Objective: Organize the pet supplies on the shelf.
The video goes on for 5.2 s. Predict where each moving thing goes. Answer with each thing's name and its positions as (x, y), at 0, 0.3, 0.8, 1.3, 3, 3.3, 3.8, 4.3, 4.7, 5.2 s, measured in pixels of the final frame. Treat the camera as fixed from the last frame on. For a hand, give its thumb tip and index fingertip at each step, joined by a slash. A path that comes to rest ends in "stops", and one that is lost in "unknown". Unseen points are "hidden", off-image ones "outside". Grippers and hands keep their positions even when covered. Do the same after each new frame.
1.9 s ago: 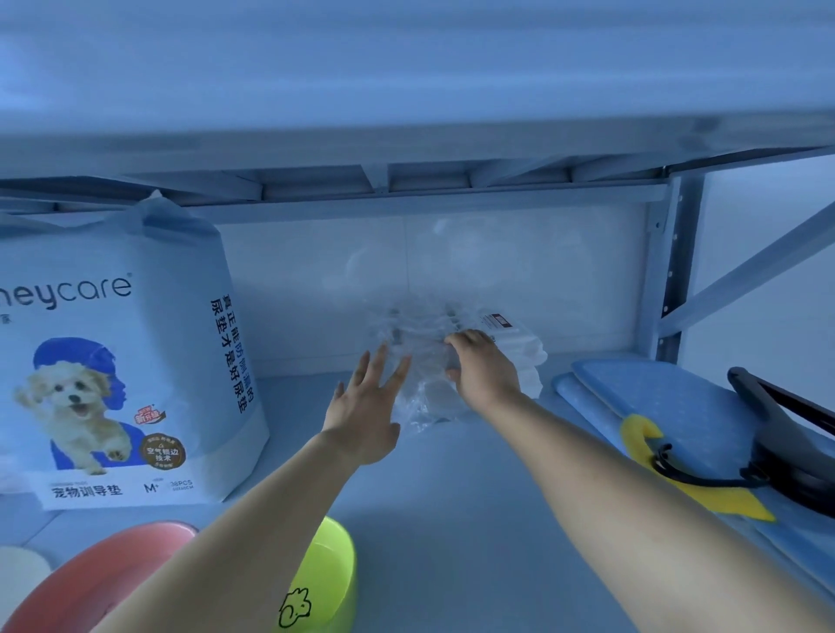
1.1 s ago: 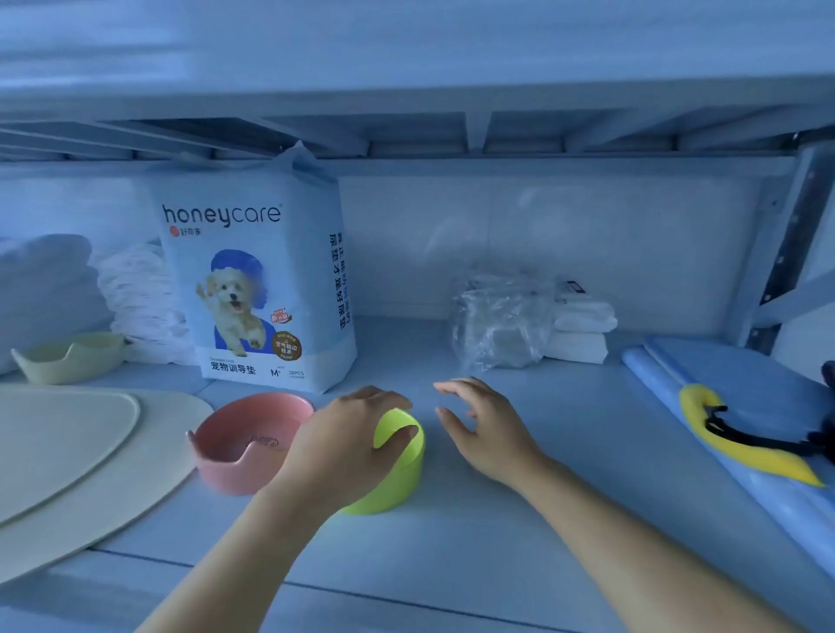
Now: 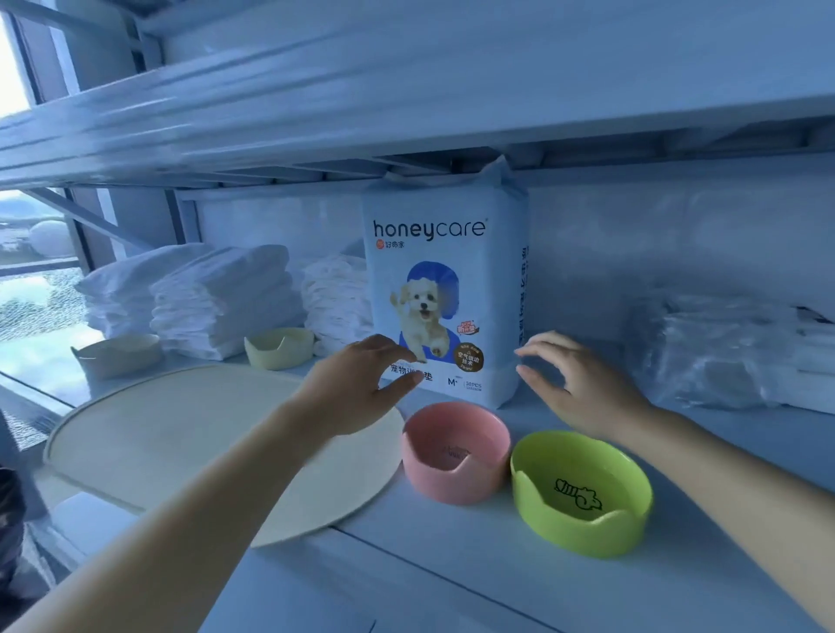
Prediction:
blue honeycare pet pad pack: (444, 287) (444, 287) (444, 287) (535, 285) (563, 273) stops
pink pet bowl: (455, 452) (455, 452) (455, 452) (455, 452) (455, 452) (455, 452) (455, 452) (450, 449) (501, 439) (542, 423)
lime green pet bowl: (581, 492) (581, 492) (581, 492) (581, 492) (581, 492) (581, 492) (581, 492) (586, 503) (629, 492) (655, 467)
left hand: (420, 371)/(418, 357) (372, 345)/(376, 332) (405, 338)/(380, 297) (471, 350)/(465, 297) (506, 348)/(544, 335) (519, 353)/(543, 338) (510, 356)/(523, 354) (492, 420)/(506, 426) (520, 401)/(542, 408) (566, 399)/(572, 405)
right hand: (520, 364)/(514, 353) (478, 334)/(499, 324) (478, 343)/(513, 297) (576, 334)/(604, 303) (609, 366)/(584, 334) (606, 368)/(582, 340) (582, 371)/(570, 359) (597, 451)/(575, 436) (645, 445)/(618, 430) (653, 425)/(643, 424)

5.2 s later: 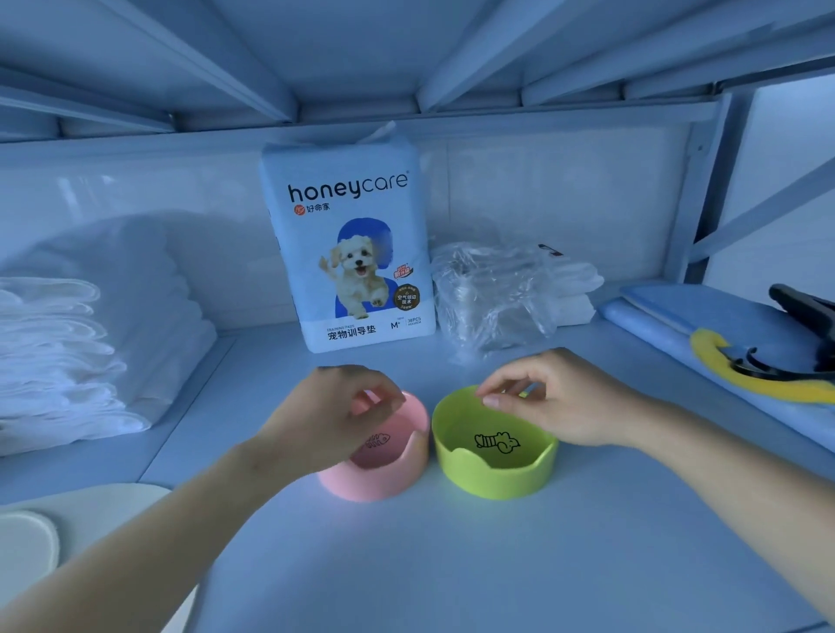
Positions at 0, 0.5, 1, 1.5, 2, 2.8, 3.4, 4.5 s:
pink pet bowl: (378, 454) (375, 434) (386, 394) (354, 361) (379, 371) (559, 362) (569, 365) (567, 367)
lime green pet bowl: (494, 444) (483, 436) (481, 398) (430, 369) (453, 378) (605, 365) (595, 365) (590, 358)
left hand: (395, 400)/(403, 407) (410, 468)/(405, 454) (420, 410)/(418, 406) (367, 380)/(374, 363) (382, 405)/(382, 387) (564, 395)/(567, 377) (545, 408)/(558, 385) (539, 400)/(532, 362)
right hand: (482, 400)/(474, 402) (471, 480)/(462, 447) (482, 435)/(503, 428) (426, 396)/(445, 392) (445, 407)/(465, 399) (615, 382)/(590, 367) (605, 380)/(592, 363) (603, 371)/(598, 359)

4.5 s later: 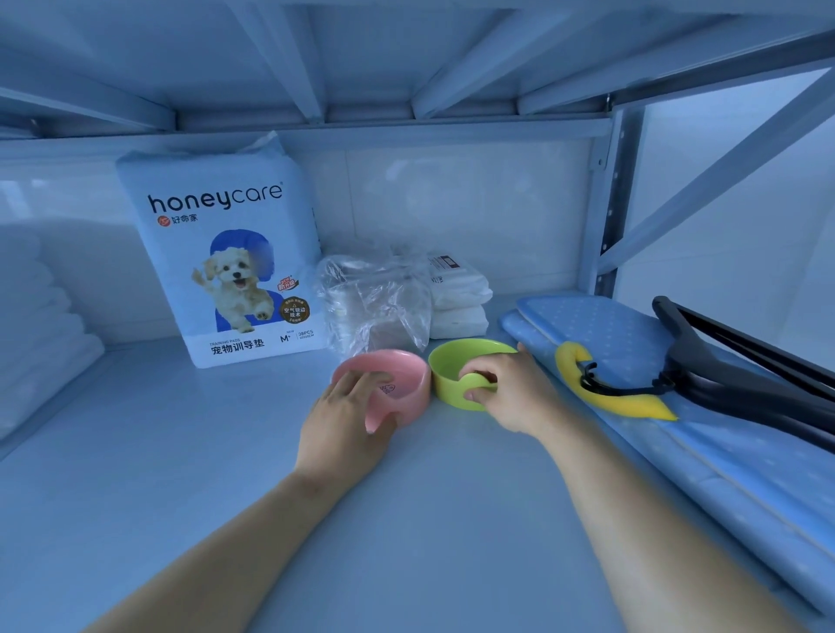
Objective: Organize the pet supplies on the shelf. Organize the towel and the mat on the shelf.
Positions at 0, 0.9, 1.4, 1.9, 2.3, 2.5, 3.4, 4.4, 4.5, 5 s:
pink pet bowl: (385, 386) (384, 384) (385, 388) (371, 392) (372, 394) (370, 393) (366, 400) stops
left hand: (392, 417)/(388, 378) (388, 418)/(395, 396) (384, 420)/(376, 380) (342, 451)/(333, 398) (347, 456)/(358, 394) (350, 459)/(356, 394) unknown
right hand: (463, 386)/(460, 373) (458, 384)/(454, 370) (414, 398)/(401, 367) (387, 410)/(389, 394) (382, 411)/(387, 397) (386, 416)/(389, 402) outside outside outside outside

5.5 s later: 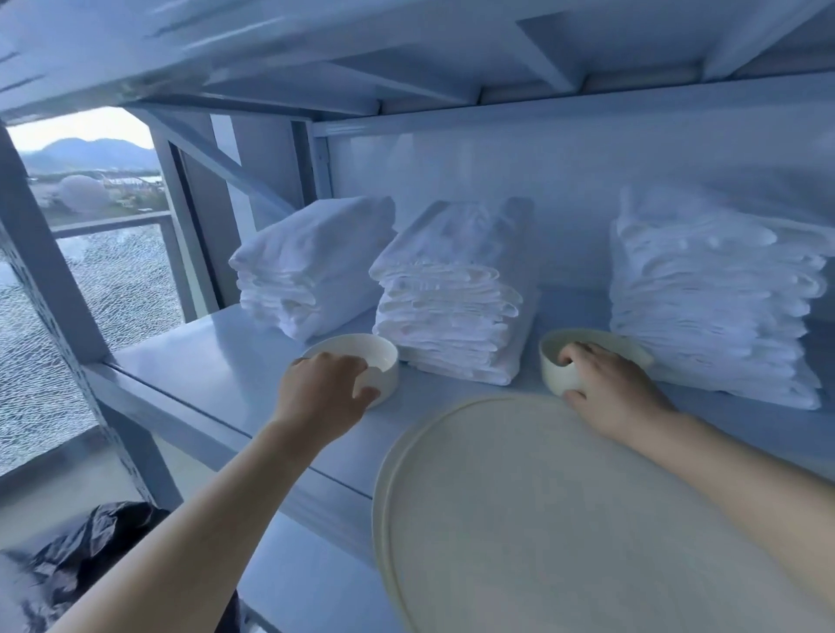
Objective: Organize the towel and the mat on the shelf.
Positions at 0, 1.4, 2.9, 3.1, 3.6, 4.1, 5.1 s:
white pet bowl: (359, 365) (480, 357) outside outside hidden hidden outside
pale cream-green pet bowl: (587, 359) (617, 374) hidden hidden hidden hidden hidden
left hand: (375, 377)/(363, 373) (495, 401)/(495, 377) unknown
right hand: (567, 387)/(563, 361) (630, 411)/(651, 396) unknown

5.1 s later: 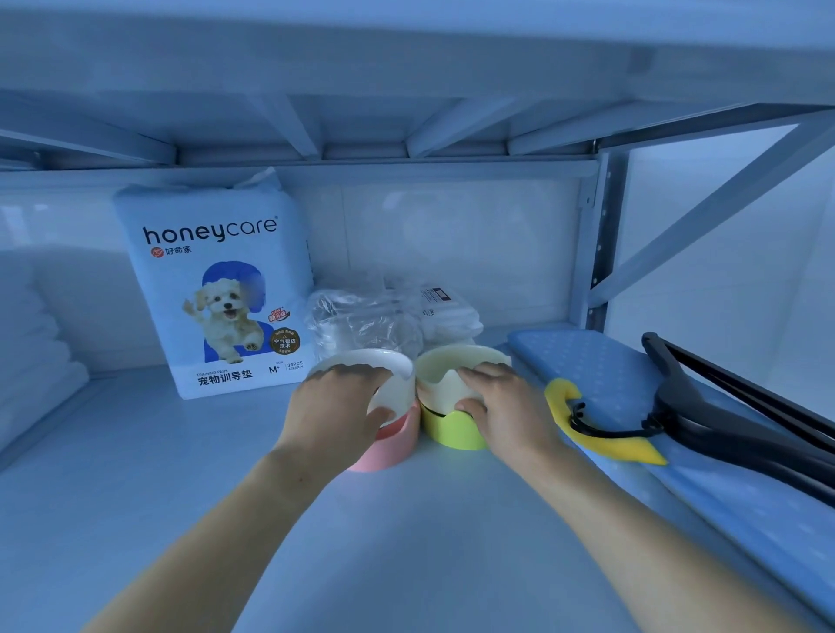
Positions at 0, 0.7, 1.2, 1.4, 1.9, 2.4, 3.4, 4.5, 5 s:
white pet bowl: (374, 381) (374, 383) (365, 399) (364, 400) (361, 400) (360, 393) (359, 392) (361, 401) (358, 399)
pale cream-green pet bowl: (459, 375) (477, 372) stops
left hand: (395, 392)/(398, 361) (380, 428)/(376, 391) (350, 426)/(340, 381) (355, 426)/(353, 386) (356, 427)/(331, 363) (351, 427)/(307, 358) (364, 440)/(319, 371) (359, 438)/(339, 406) (362, 450)/(367, 405)
right hand: (456, 395)/(450, 365) (397, 399)/(388, 357) (382, 407)/(379, 383) (372, 411)/(369, 378) (375, 415)/(364, 384) (390, 410)/(381, 383) (389, 410)/(379, 374) (395, 426)/(398, 406) (385, 435)/(372, 415)

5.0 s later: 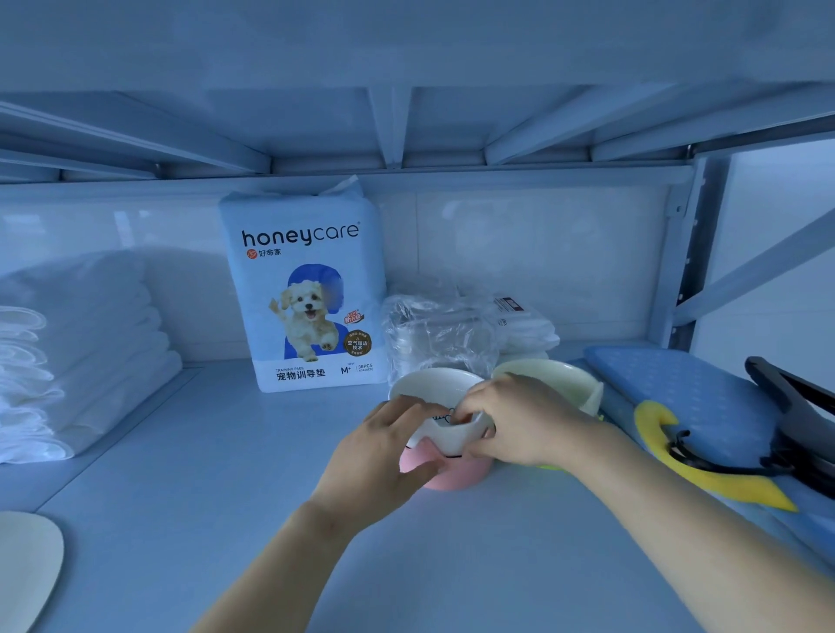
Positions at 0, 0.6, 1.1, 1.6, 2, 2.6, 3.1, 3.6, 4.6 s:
pink pet bowl: (446, 466) (446, 466) (446, 466) (446, 466) (446, 466) (446, 466) (455, 457) (460, 459) (475, 455)
lime green pet bowl: (543, 448) (543, 448) (543, 448) (543, 448) (543, 448) (543, 448) (521, 442) (527, 444) (532, 447)
pale cream-green pet bowl: (555, 388) (555, 388) (536, 399) (542, 390) (541, 390) (542, 390) (549, 393) (551, 393) (558, 398)
left hand: (441, 458)/(449, 412) (441, 455)/(446, 408) (442, 463)/(443, 399) (447, 462)/(444, 399) (447, 463)/(444, 399) (447, 461)/(446, 396) (445, 461)/(462, 416) (446, 462)/(461, 417) (451, 477)/(481, 422)
right hand: (464, 444)/(450, 423) (461, 454)/(453, 419) (505, 440)/(500, 369) (540, 432)/(513, 388) (540, 430)/(512, 386) (524, 437)/(510, 390) (535, 443)/(523, 361) (554, 445)/(530, 383) (550, 454)/(541, 382)

